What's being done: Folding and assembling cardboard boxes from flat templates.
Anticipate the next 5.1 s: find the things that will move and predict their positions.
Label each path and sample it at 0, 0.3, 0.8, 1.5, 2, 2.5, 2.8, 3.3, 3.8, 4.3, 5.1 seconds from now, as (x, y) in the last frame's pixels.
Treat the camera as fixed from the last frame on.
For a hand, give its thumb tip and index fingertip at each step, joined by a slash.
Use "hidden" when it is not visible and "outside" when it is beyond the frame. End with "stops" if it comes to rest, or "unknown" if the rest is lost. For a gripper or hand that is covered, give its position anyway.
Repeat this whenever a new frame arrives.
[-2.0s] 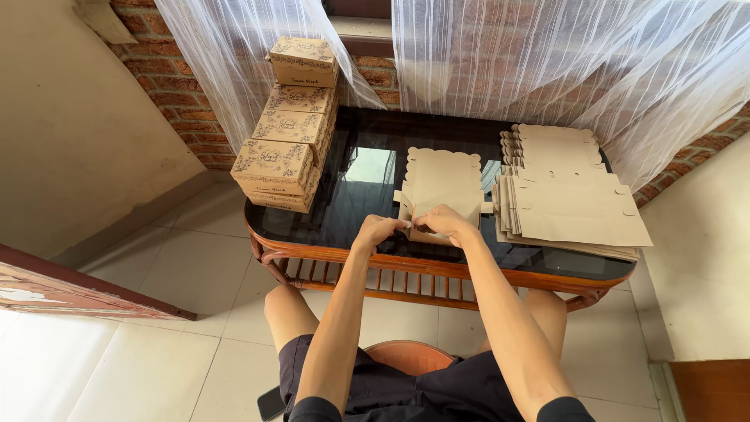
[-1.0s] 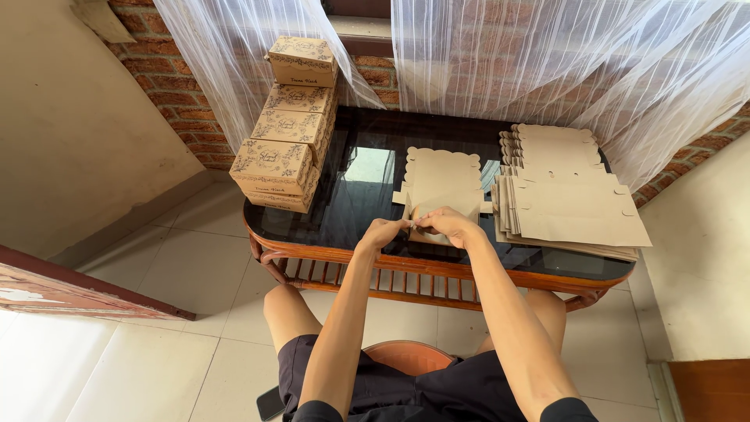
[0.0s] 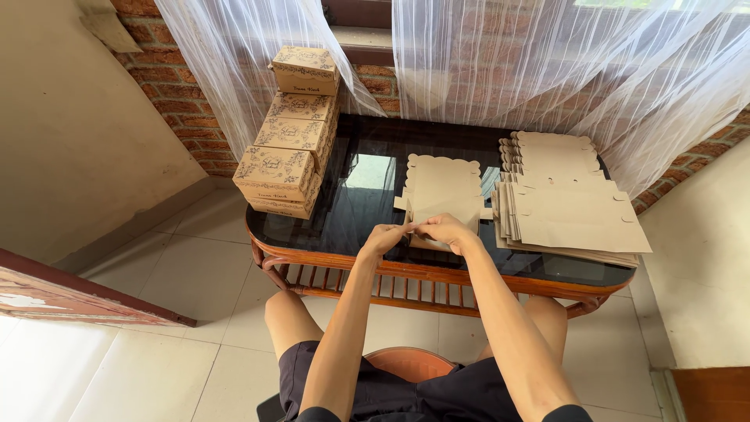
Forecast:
scalloped cardboard box template: (443, 200) (443, 201) (443, 200) (447, 202) (446, 202) (438, 217) (440, 219) (445, 222) (444, 222) (443, 222) (443, 229)
left hand: (415, 225)/(408, 230) (414, 226)/(410, 230) (415, 223)/(413, 230) (396, 227)/(390, 226) (402, 212)/(413, 205) (377, 217)/(385, 203) (377, 222)/(391, 218) (395, 215)/(405, 202) (414, 223)/(415, 220) stops
right hand: (412, 227)/(415, 232) (415, 223)/(421, 232) (418, 232)/(421, 232) (485, 238)/(482, 218) (484, 236)/(477, 217) (494, 235)/(488, 225) (491, 235)/(488, 225) (476, 235)/(468, 226) stops

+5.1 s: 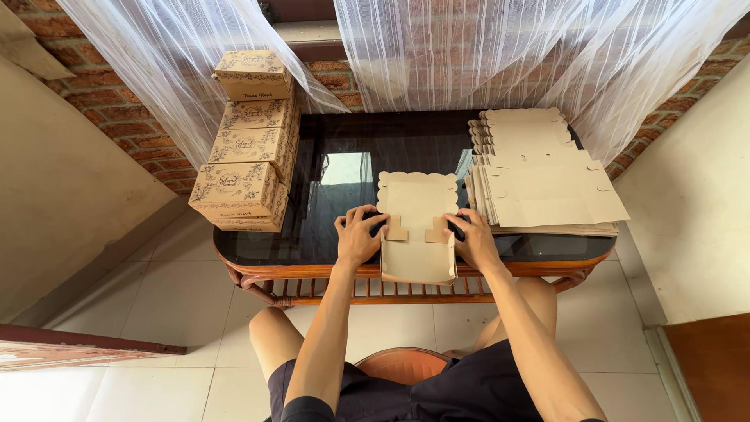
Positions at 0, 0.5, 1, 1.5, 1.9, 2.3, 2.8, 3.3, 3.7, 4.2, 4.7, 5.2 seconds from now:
scalloped cardboard box template: (417, 227) (418, 229) (417, 228) (416, 228) (416, 225) (415, 242) (415, 246) (416, 246) (414, 246) (415, 246) (419, 242) (419, 237)
left hand: (384, 226)/(388, 219) (386, 232)/(368, 205) (385, 220)/(391, 211) (387, 214)/(387, 202) (387, 212)/(385, 190) (386, 213)/(382, 207) (385, 215)/(387, 198) (384, 215)/(377, 188) (383, 214)/(386, 190) (384, 215)/(385, 189) (404, 219)/(380, 191) (373, 221)/(388, 205)
right hand: (446, 229)/(445, 216) (445, 232)/(462, 210) (447, 224)/(442, 212) (438, 217)/(440, 201) (442, 204)/(439, 186) (437, 215)/(442, 207) (440, 219)/(436, 201) (440, 219)/(449, 189) (439, 218)/(438, 190) (438, 218)/(438, 192) (436, 213)/(450, 186) (457, 210)/(448, 195)

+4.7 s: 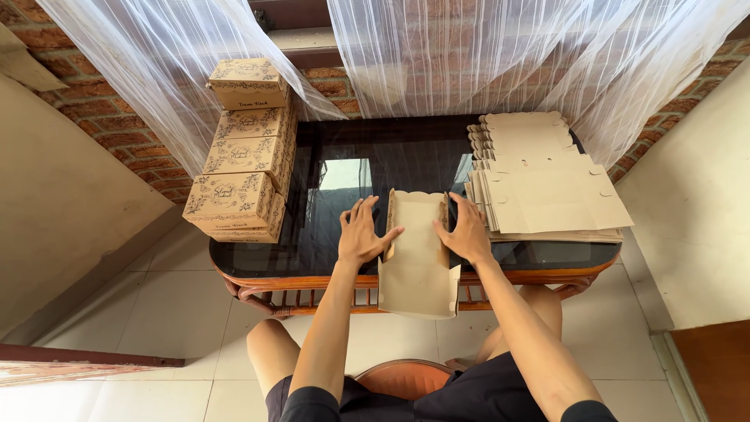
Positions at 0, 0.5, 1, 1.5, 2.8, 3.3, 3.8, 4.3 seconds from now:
left hand: (402, 230)/(377, 200) (371, 231)/(386, 214) (376, 225)/(383, 212) (366, 237)/(382, 214) (370, 238)/(394, 197) (383, 214)/(394, 185) (388, 218)/(413, 196) (399, 212)/(426, 199)
right hand: (435, 222)/(449, 194) (457, 218)/(447, 204) (436, 224)/(442, 207) (436, 243)/(441, 209) (436, 227)/(441, 210) (436, 226)/(440, 209) (439, 227)/(444, 197) (440, 230)/(433, 203)

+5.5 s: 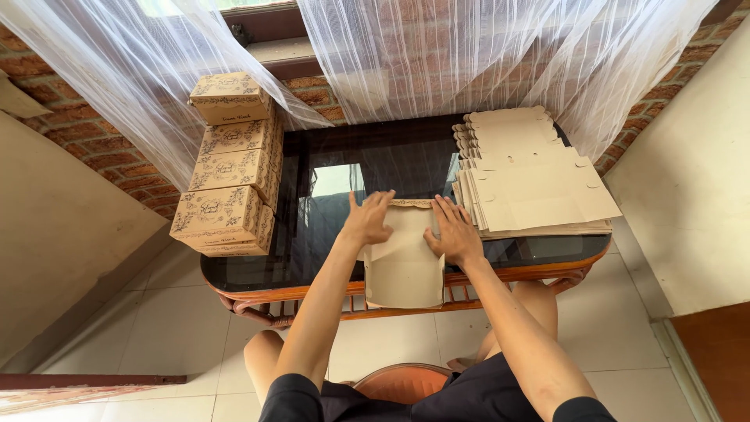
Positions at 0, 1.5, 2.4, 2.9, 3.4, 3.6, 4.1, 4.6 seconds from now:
left hand: (385, 230)/(392, 192) (404, 234)/(395, 232) (404, 262)/(416, 221) (390, 239)/(368, 222) (366, 243)/(354, 236) (365, 245)/(369, 240) (356, 237)/(358, 228) (349, 251)/(357, 254)
right hand: (427, 233)/(432, 203) (424, 233)/(443, 189) (431, 236)/(423, 212) (426, 235)/(424, 219) (425, 218)/(442, 205) (430, 218)/(452, 213) (435, 219)/(435, 207) (464, 216)/(458, 213)

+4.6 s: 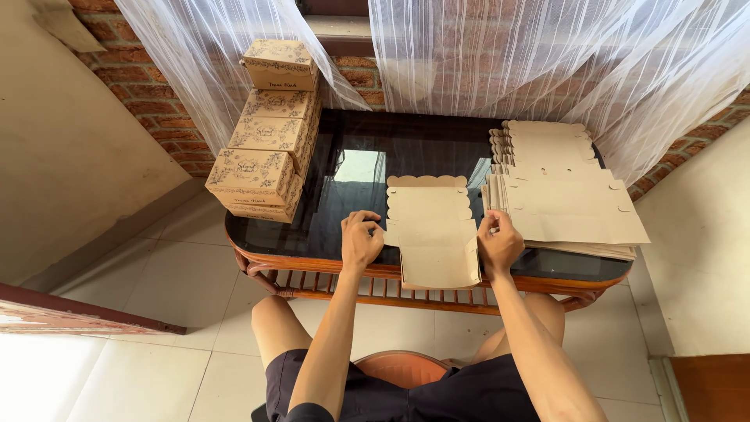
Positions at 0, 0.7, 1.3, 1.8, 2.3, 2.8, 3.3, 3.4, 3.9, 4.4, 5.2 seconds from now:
left hand: (373, 233)/(381, 238) (398, 235)/(400, 231) (398, 230)/(399, 228) (396, 232)/(398, 223) (404, 210)/(416, 205) (456, 265)/(453, 263) (466, 257)/(460, 262) (465, 252)/(464, 261) (484, 251)/(458, 254) (482, 250)/(458, 256) (478, 253)/(462, 261)
right hand: (493, 219)/(486, 214) (495, 219)/(492, 216) (481, 233)/(474, 208) (465, 229)/(465, 211) (467, 228)/(464, 211) (469, 230)/(460, 213) (479, 236)/(465, 211) (476, 235)/(464, 210) (465, 225)/(464, 212) (472, 227)/(464, 211) (465, 226)/(464, 210)

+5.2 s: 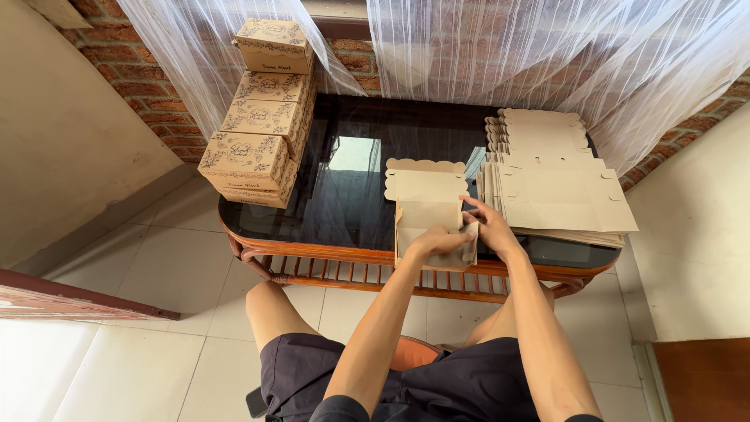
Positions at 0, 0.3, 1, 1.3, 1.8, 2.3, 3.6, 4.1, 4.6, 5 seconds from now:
left hand: (472, 240)/(457, 248) (461, 243)/(451, 243) (453, 233)/(459, 245) (465, 216)/(464, 241) (470, 219)/(462, 231) (472, 226)/(466, 230) stops
right hand: (460, 213)/(459, 198) (468, 214)/(458, 200) (471, 221)/(462, 204) (481, 218)/(469, 208) (482, 215)/(476, 217) (475, 220)/(470, 231) (467, 223)/(463, 223) (470, 227)/(466, 227) stops

